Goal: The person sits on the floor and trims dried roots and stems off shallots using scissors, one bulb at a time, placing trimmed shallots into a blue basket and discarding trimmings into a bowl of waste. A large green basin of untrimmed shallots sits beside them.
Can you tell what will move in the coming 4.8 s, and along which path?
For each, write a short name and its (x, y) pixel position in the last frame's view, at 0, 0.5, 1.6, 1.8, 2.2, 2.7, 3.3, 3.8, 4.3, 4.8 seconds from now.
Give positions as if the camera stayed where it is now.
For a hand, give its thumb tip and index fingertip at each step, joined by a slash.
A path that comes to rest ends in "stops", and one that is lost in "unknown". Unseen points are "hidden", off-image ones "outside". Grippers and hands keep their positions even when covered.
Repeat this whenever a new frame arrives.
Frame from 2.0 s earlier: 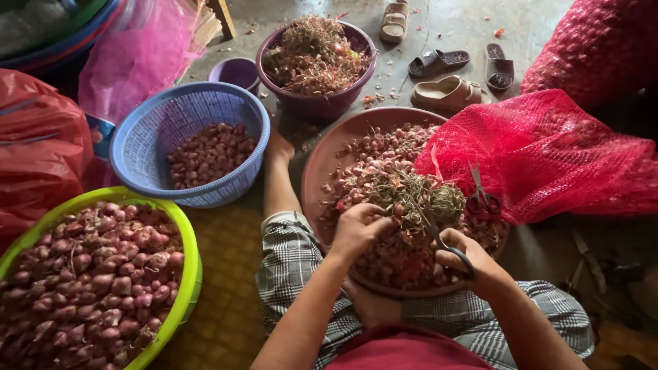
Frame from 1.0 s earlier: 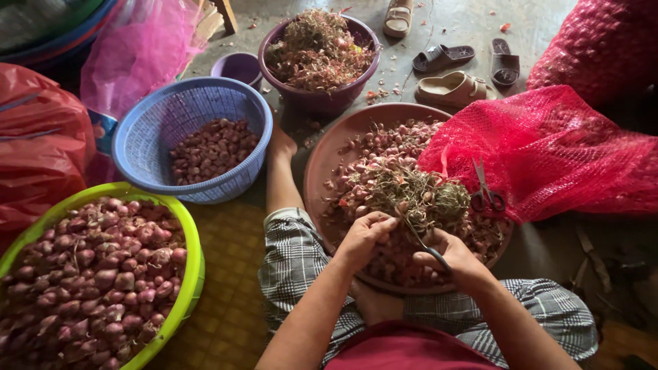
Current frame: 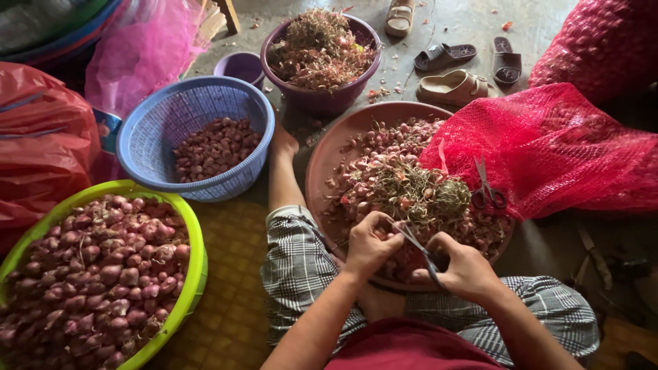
dark-handled scissors: (423, 251) (441, 253) (462, 219) (451, 242) (437, 261) (460, 253) (449, 252) (453, 258) (428, 262) (421, 266)
small red shallot: hidden hidden hidden hidden hidden hidden hidden (408, 205) (393, 215) (395, 229)
left hand: (402, 234)/(393, 227) (404, 231)/(393, 223) (401, 200)/(397, 194) (406, 210)/(402, 201) (397, 209)/(394, 205) (421, 198)/(416, 190) (403, 190)/(398, 179) (414, 210)/(409, 203) (390, 211)/(387, 209) (389, 226)/(386, 224)
right hand: (415, 275)/(432, 253) (421, 260)/(430, 237) (440, 228)/(452, 217) (437, 249)/(444, 236) (425, 269)/(434, 260) (448, 261)/(453, 253) (438, 260)/(444, 251) (442, 269)/(446, 258) (417, 273)/(423, 264) (413, 280)/(419, 270)

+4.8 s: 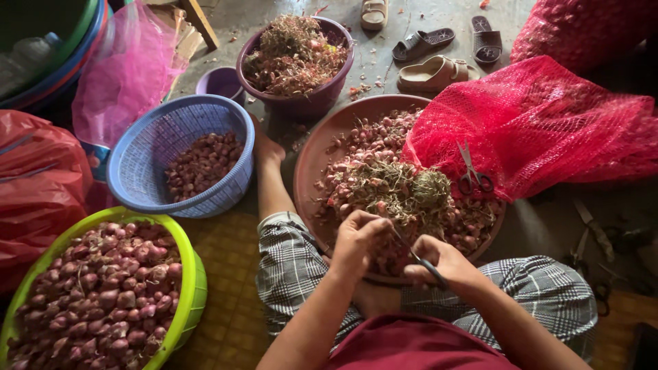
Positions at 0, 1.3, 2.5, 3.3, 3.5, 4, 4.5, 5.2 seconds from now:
dark-handled scissors: (416, 257) (430, 243) (391, 157) (446, 211) (433, 246) (450, 244) (453, 242) (437, 213)
small red shallot: hidden hidden hidden hidden (387, 208) (385, 192) (390, 193) hidden
left hand: (380, 221)/(377, 219) (388, 196)/(382, 189) (361, 196)/(361, 199) (391, 206)/(387, 201) (380, 197)/(379, 191) (388, 197)/(386, 191) (393, 199)/(388, 189) (400, 196)/(398, 190)
right hand: (408, 271)/(415, 261) (416, 250)/(421, 243) (382, 156)/(380, 150) (429, 223)/(436, 205) (423, 254)/(431, 244) (440, 253)/(446, 246) (439, 247)/(446, 243) (425, 209)/(439, 187)

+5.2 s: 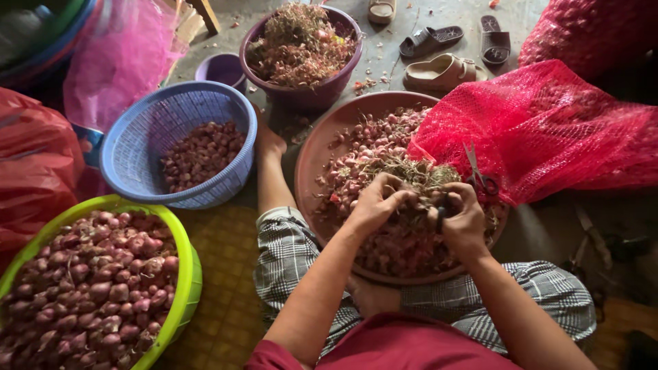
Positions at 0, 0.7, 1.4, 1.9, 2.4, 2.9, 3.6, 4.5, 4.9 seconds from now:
dark-handled scissors: (441, 213) (428, 239) (420, 232) (451, 246) (440, 245) (432, 249) (427, 262) (419, 255) (419, 255)
small red shallot: hidden hidden hidden hidden hidden (383, 198) (374, 212) (388, 228) (387, 231)
left hand: (405, 194)/(402, 189) (388, 199)/(390, 198) (388, 213)/(391, 210) (409, 208)/(402, 203) (391, 193)/(388, 198) (387, 196)/(385, 200) (372, 216)/(371, 210) (379, 225)/(381, 224) (378, 229)/(381, 225)
right hand: (429, 209)/(444, 187) (417, 250)/(421, 242) (406, 240)/(406, 225) (439, 254)/(444, 248) (431, 251)/(436, 248) (422, 256)/(429, 249) (410, 268)/(415, 258) stops

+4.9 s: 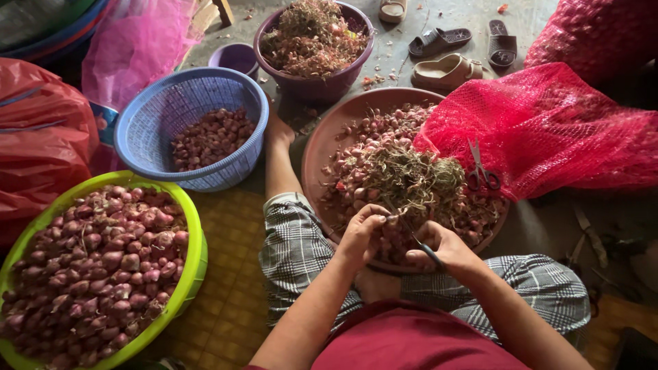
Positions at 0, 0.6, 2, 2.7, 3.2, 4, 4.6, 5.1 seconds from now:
dark-handled scissors: (421, 244) (417, 244) (441, 251) (417, 241) (436, 262) (426, 250) (428, 249) (419, 255)
small red shallot: (391, 219) (390, 220) (386, 215) (377, 223) hidden hidden hidden hidden
left hand: (382, 217)/(385, 213) (389, 223)/(387, 216) (392, 220)/(386, 214) (387, 224)/(380, 221) (391, 236)/(382, 223) (383, 231)/(382, 230) (385, 232)/(384, 223) (389, 235)/(388, 232)
right hand: (409, 254)/(416, 243) (407, 254)/(414, 242) (435, 265)/(438, 254) (409, 252)/(411, 241) (428, 275)/(432, 246) (415, 260)/(414, 238) (417, 261)/(417, 236) (414, 273)/(422, 249)

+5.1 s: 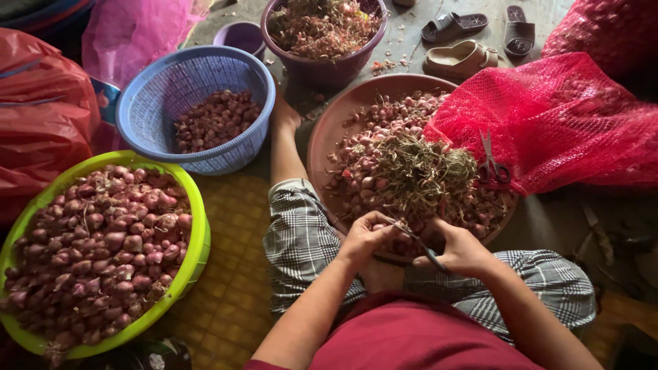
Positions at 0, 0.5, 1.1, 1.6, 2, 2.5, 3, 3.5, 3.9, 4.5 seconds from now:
dark-handled scissors: (423, 246) (423, 241) (414, 229) (407, 225) (412, 226) (410, 223) (418, 225) (415, 234) (405, 224) (419, 208)
small red shallot: hidden hidden hidden (361, 191) (368, 197) (374, 207) (360, 203) (356, 206) (357, 207) hidden
left hand: (393, 224)/(392, 221) (386, 218)/(389, 216) (366, 181)/(365, 182) (373, 193)/(365, 183) (377, 198)/(369, 190) (383, 208)/(375, 195) (371, 197)/(364, 194) (370, 200)/(356, 199) (372, 201)/(358, 200) (353, 153)/(350, 152)
right hand: (417, 263)/(426, 239) (415, 254)/(420, 235) (401, 239)/(412, 227) (394, 234)/(407, 225) (400, 236)/(411, 228) (397, 230)/(407, 224) (406, 235)/(415, 223) (404, 249)/(415, 237) (394, 234)/(404, 224) (406, 217)/(412, 207)

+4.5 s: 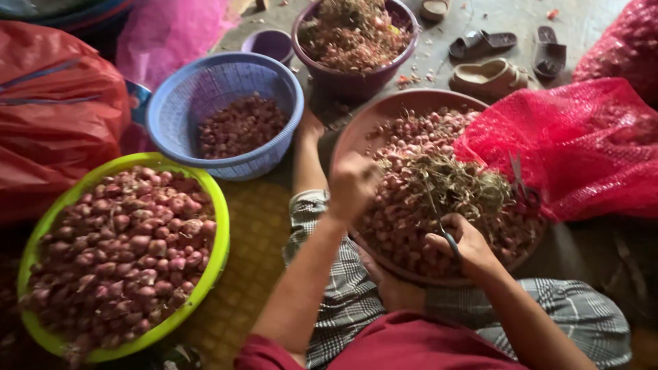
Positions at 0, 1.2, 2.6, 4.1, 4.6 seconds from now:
dark-handled scissors: (442, 228) (442, 234) (455, 262) (445, 249) (447, 238)
left hand: (379, 169)/(377, 167) (392, 197)/(393, 198) (415, 237)/(411, 227) (407, 240)/(405, 237) (410, 234)/(415, 235)
right hand: (429, 236)/(435, 227) (432, 243)/(434, 238) (445, 277)/(446, 256) (430, 260)/(434, 229) (427, 244)/(438, 221)

